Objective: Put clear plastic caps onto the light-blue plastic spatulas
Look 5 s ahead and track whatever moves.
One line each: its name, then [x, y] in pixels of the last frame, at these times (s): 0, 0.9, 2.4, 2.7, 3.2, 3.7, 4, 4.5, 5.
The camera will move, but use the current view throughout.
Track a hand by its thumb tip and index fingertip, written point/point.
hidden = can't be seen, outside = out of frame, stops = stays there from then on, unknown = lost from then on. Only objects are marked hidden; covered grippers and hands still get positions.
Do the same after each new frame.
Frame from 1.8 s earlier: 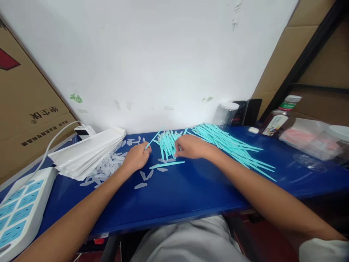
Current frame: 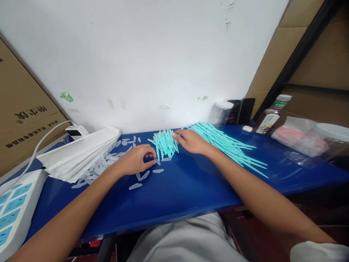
light-blue plastic spatula: hidden hidden [171, 139] [171, 140] [167, 148] hidden hidden hidden hidden
light-blue plastic spatula: hidden hidden hidden hidden hidden [194, 143] [192, 142] [183, 137] [175, 146]
light-blue plastic spatula: hidden hidden hidden hidden hidden hidden hidden [195, 129] [191, 135]
clear plastic cap: hidden [158, 155] [157, 144] [158, 145] [159, 147] hidden hidden hidden hidden
clear plastic cap: hidden hidden [167, 159] [167, 159] [167, 159] [166, 159] [168, 161] [159, 145] [163, 147]
left hand: [155, 161]/[154, 159] [160, 157]/[159, 160] [157, 144]/[155, 144] [159, 146]/[156, 143] [162, 148]/[158, 144] [168, 161]/[168, 160] [168, 161]/[167, 164] [159, 145]/[159, 148] [162, 148]/[162, 150]
right hand: [173, 134]/[175, 138] [200, 141]/[204, 139] [180, 139]/[182, 141] [180, 138]/[182, 141] [172, 148]/[173, 153] [202, 138]/[206, 136] [195, 146]/[200, 145] [192, 139]/[195, 142] [185, 146]/[186, 147]

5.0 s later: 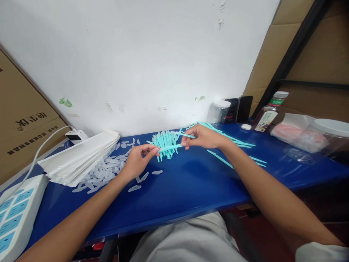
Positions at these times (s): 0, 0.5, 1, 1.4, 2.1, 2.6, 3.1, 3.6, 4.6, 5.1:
light-blue plastic spatula: [188, 135] [199, 138] [208, 140] [196, 143] [177, 138] [176, 143] [186, 132] hidden hidden hidden
light-blue plastic spatula: hidden hidden [224, 162] [209, 154] [177, 151] [177, 156] hidden hidden hidden hidden
clear plastic cap: [157, 172] [157, 172] [159, 172] [157, 155] [162, 150] [166, 156] hidden hidden hidden hidden
clear plastic cap: hidden hidden hidden hidden [144, 177] [144, 177] [144, 177] [149, 170] [151, 143] [152, 144]
left hand: [160, 150]/[160, 151] [161, 151]/[158, 148] [163, 173]/[158, 171] [159, 155]/[156, 159] [160, 152]/[160, 151] [164, 158]/[164, 157] [154, 171]/[148, 167] [152, 175]/[146, 174] [151, 144]/[148, 144] [153, 146]/[151, 143]
right hand: [182, 147]/[183, 148] [175, 152]/[183, 155] [213, 153]/[215, 145] [202, 155]/[206, 153] [176, 151]/[181, 156] [174, 158]/[171, 154] [181, 136]/[186, 141] [196, 140]/[200, 139] [182, 140]/[183, 142] [183, 137]/[184, 142]

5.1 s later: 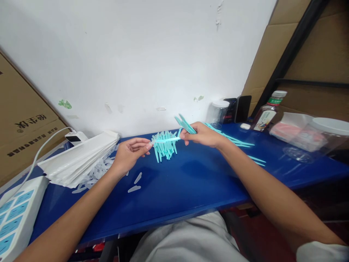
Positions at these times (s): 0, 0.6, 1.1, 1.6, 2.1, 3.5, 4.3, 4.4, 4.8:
bunch of light-blue spatulas: [187, 126] [181, 131] [184, 129] [186, 131] [187, 135] [182, 133] hidden hidden hidden
clear plastic cap: [138, 178] [138, 178] [138, 178] [138, 178] [148, 176] [155, 153] hidden hidden hidden
clear plastic cap: [134, 188] [134, 188] [134, 188] [134, 188] [142, 181] [146, 173] [150, 170] [152, 163] [152, 156]
left hand: [152, 146]/[150, 143] [155, 148]/[155, 148] [151, 165]/[144, 165] [140, 183]/[140, 174] [149, 180]/[142, 181] [156, 155]/[155, 154] [153, 172]/[147, 171] [154, 166]/[148, 166] [154, 158]/[150, 159]
right hand: [181, 138]/[183, 142] [175, 143]/[178, 146] [185, 136]/[180, 137] [187, 137]/[188, 139] [188, 142]/[193, 141] [177, 145]/[181, 148] [203, 134]/[208, 134] [205, 137]/[211, 135] [208, 139]/[213, 136]

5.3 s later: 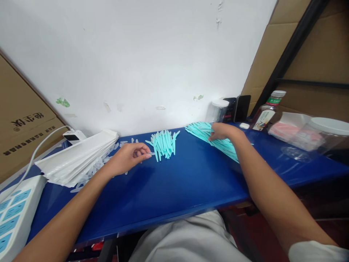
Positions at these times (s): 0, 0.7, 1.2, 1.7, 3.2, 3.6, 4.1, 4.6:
bunch of light-blue spatulas: hidden [194, 118] [175, 138] [168, 146] hidden hidden hidden hidden
light-blue plastic spatula: hidden [194, 137] [165, 151] [164, 159] hidden hidden hidden hidden
clear plastic cap: [152, 154] [152, 149] [156, 152] [161, 158] hidden hidden hidden hidden
left hand: [152, 156]/[150, 155] [154, 151]/[150, 151] [156, 153]/[155, 152] [161, 159]/[160, 159] [134, 158]/[127, 160] [136, 145]/[133, 141] [137, 144]/[133, 148] [144, 142]/[142, 148]
right hand: [210, 140]/[214, 137] [189, 128]/[191, 130] [174, 154]/[174, 152] [166, 164]/[168, 160] [206, 124]/[210, 125] [197, 134]/[206, 128] [200, 134]/[204, 133] [191, 129]/[193, 131]

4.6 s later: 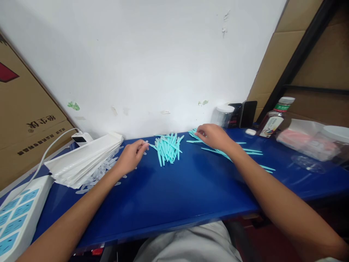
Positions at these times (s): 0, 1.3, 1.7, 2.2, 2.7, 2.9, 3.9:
clear plastic cap: hidden [173, 171] [172, 157] [167, 164] hidden hidden hidden
clear plastic cap: hidden hidden [167, 179] [169, 175] [171, 172] [170, 165] [166, 163]
left hand: [149, 146]/[147, 152] [148, 186]/[146, 180] [166, 173]/[163, 175] [172, 178]/[172, 179] [170, 173]/[170, 174] [170, 169]/[168, 169] [175, 178]/[170, 184]
right hand: [196, 134]/[198, 136] [176, 174]/[179, 172] [173, 162]/[173, 159] [167, 163]/[166, 165] [173, 171]/[175, 170] [173, 168]/[176, 173] [171, 162]/[165, 162]

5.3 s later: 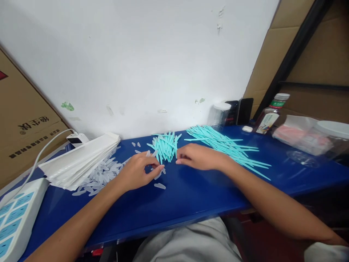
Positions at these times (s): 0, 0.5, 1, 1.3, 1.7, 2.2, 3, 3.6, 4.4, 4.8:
left hand: [163, 168]/[159, 173] [165, 167]/[161, 172] [164, 166]/[161, 173] [166, 170]/[161, 173] [159, 163]/[153, 168] [159, 161]/[155, 168] [160, 161]/[158, 167] [155, 162]/[152, 165] [146, 156]/[151, 163] [149, 161]/[156, 166]
right hand: [178, 164]/[182, 165] outside/[226, 246] [227, 259]/outside [181, 170]/[175, 170] [154, 153]/[155, 165] unknown

